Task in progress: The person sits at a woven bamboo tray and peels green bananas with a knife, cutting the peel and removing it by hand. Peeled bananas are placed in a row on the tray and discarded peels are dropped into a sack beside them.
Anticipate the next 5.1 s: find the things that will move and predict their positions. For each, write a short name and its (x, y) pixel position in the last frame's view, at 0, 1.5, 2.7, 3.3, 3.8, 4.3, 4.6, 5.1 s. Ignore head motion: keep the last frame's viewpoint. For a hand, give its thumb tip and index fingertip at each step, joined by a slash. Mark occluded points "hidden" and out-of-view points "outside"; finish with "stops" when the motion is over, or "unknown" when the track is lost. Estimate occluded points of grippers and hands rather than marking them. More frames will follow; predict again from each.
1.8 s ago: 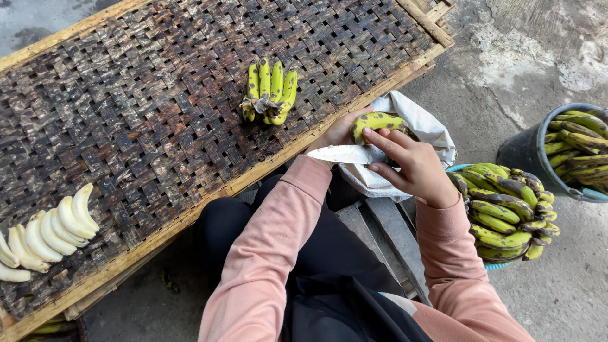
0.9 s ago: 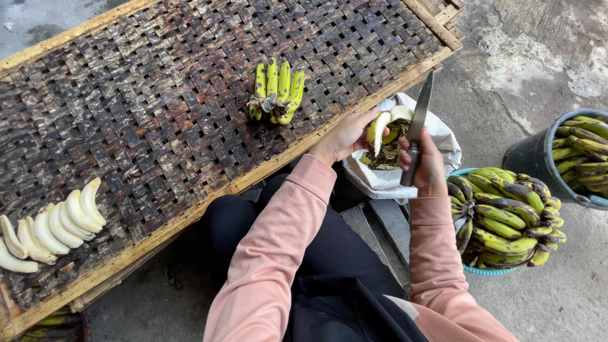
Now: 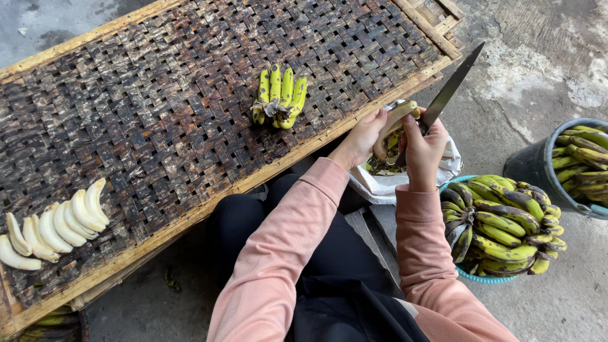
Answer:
kitchen knife: (443, 99) (495, 89) (425, 129) (423, 128) (441, 77) (378, 88) (409, 122) (417, 111)
banana: (391, 123) (393, 133) (378, 104) (382, 102) (376, 111) (371, 124) (358, 98) (353, 98)
left hand: (383, 109)/(399, 117) (393, 141)/(404, 123) (384, 100)/(374, 92) (376, 94)/(368, 93) (371, 93)/(377, 85) (370, 95)/(377, 93) (340, 82)/(351, 75) (328, 79)/(350, 73)
right hand: (408, 116)/(408, 110) (456, 109)/(456, 111) (415, 142)/(432, 133) (409, 126)/(413, 128) (407, 110)/(414, 98) (384, 98)/(391, 88) (392, 128)/(398, 123) (388, 139)/(393, 122)

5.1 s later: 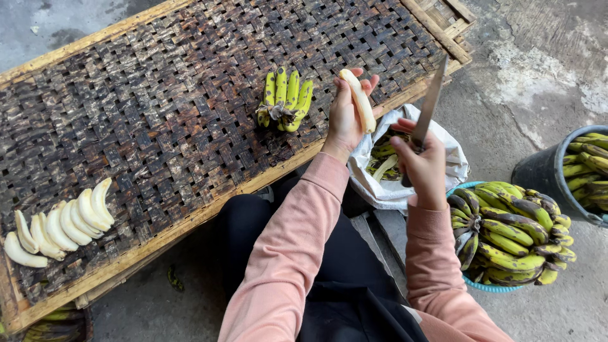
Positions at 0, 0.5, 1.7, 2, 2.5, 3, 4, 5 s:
kitchen knife: (426, 114) (462, 91) (374, 136) (381, 135) (388, 122) (365, 82) (341, 79) (453, 101)
banana: (360, 100) (370, 107) (363, 107) (371, 111) (381, 117) (369, 107) (58, 187) (38, 218)
banana: (303, 101) (303, 101) (303, 101) (303, 101) (303, 101) (303, 101) (328, 82) (430, 100)
left hand: (336, 81)/(358, 75) (349, 82)/(378, 81) (339, 80)/(358, 77) (350, 83)/(370, 85) (367, 89)/(383, 95) (381, 86)/(384, 76) (82, 176)/(66, 170) (72, 175)/(15, 161)
right hand: (395, 142)/(401, 125) (418, 112)/(424, 106) (383, 156)/(382, 126) (385, 149)/(385, 120) (387, 135)/(388, 108) (381, 118)/(396, 82) (318, 89)/(324, 89) (425, 120)/(444, 106)

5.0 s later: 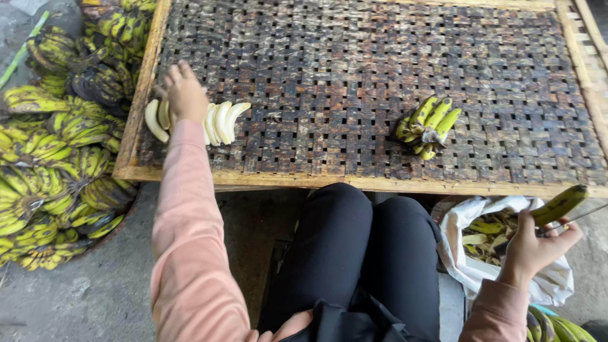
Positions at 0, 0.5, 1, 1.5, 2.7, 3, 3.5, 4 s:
kitchen knife: (568, 220) (597, 216) (533, 256) (527, 217) (486, 243) (513, 244) (490, 212) (562, 212)
banana: (173, 103) (188, 113) stops
banana: (557, 207) (568, 201) (523, 208) (526, 206) (499, 171) (507, 184) (525, 207) (505, 205)
left hand: (204, 83)/(178, 49) (574, 218)/(576, 204) (506, 220)/(514, 195) (510, 214)/(531, 204) (480, 153)/(495, 153) (493, 161)/(506, 180) (505, 186)/(512, 203) (508, 184)/(515, 198)
right hand: (525, 220)/(555, 220) (540, 223)/(561, 218) (546, 252)/(568, 234) (517, 240)/(548, 226) (496, 241)/(482, 243) (516, 248)/(533, 227) (498, 239)/(521, 205) (564, 230)/(554, 209)

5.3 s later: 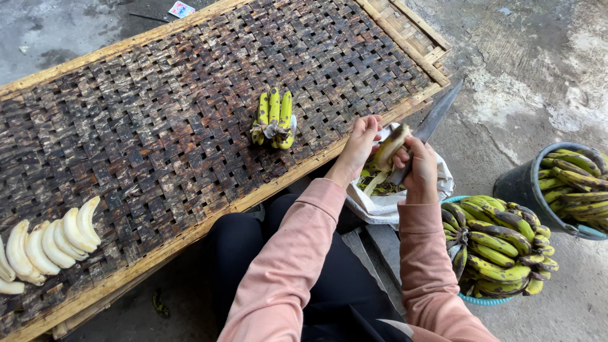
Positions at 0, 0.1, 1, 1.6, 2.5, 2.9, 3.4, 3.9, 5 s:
kitchen knife: (429, 125) (428, 127) (412, 140) (451, 142) (450, 120) (441, 121) (403, 150) (346, 165) (350, 146)
banana: (389, 147) (390, 143) (368, 127) (388, 146) (383, 125) (393, 122) (383, 131) (342, 129) (348, 133)
left hand: (373, 118)/(382, 121) (369, 121)/(376, 124) (370, 121)/(363, 109) (389, 140)/(401, 127) (382, 124)/(386, 118) (395, 125)/(389, 107) (361, 111)/(383, 117) (320, 101)/(334, 98) (330, 103)/(344, 103)
right hand: (409, 134)/(404, 137) (407, 136)/(403, 135) (386, 160)/(392, 148) (441, 130)/(440, 132) (420, 132)/(418, 134) (408, 141)/(415, 129) (378, 141)/(391, 129) (360, 183)/(364, 151) (363, 164)/(360, 139)

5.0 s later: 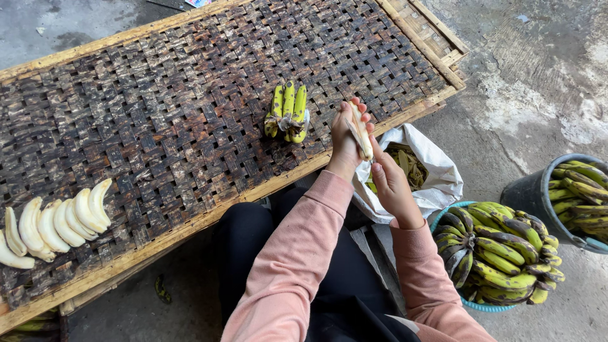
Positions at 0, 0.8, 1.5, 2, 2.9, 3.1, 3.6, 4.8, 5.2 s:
kitchen knife: (361, 144) (352, 105) (193, 84) (275, 73) (351, 82) (348, 58) (363, 131) (419, 155) (437, 121)
banana: (361, 131) (358, 127) (158, 155) (46, 217) (52, 228) stops
banana: hidden hidden hidden hidden (285, 90) (292, 89) (371, 117) (382, 151) (383, 129)
left hand: (343, 100)/(357, 101) (339, 95)/(363, 91) (184, 114)/(187, 95) (100, 178)/(60, 174) (281, 86)/(282, 101) (274, 67)/(291, 78) (351, 102)/(369, 112) (375, 147)/(387, 145) (384, 135)/(386, 124)
right hand: (373, 163)/(371, 138) (368, 135)/(364, 111) (235, 92)/(197, 67) (298, 94)/(287, 58) (342, 59)/(348, 50) (343, 62)/(343, 47) (375, 153)/(394, 109) (424, 149)/(413, 156) (421, 132)/(410, 129)

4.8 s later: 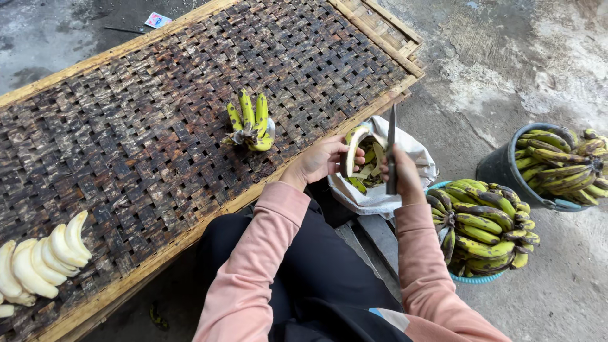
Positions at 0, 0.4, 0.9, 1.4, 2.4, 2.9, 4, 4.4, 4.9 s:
kitchen knife: (391, 147) (402, 113) (401, 99) (399, 111) (391, 124) (385, 147) (392, 128) (405, 106) (404, 110)
banana: (354, 148) (353, 127) (368, 129) (352, 127) (354, 135) (360, 134) (373, 143) (378, 141) (370, 144)
left hand: (347, 145)/(358, 142) (355, 132)/(356, 122) (375, 129)/(370, 124) (337, 110)/(351, 109) (348, 126)/(354, 126) (354, 128)/(360, 121) (365, 134)/(372, 130) (371, 134)/(376, 125) (375, 130)/(376, 134)
right hand: (396, 141)/(386, 149) (388, 126)/(378, 124) (381, 118)/(380, 117) (378, 134)/(380, 131) (392, 142)/(401, 141) (374, 159)/(373, 150) (378, 137)/(386, 125) (385, 129)/(386, 127) (384, 134)/(384, 130)

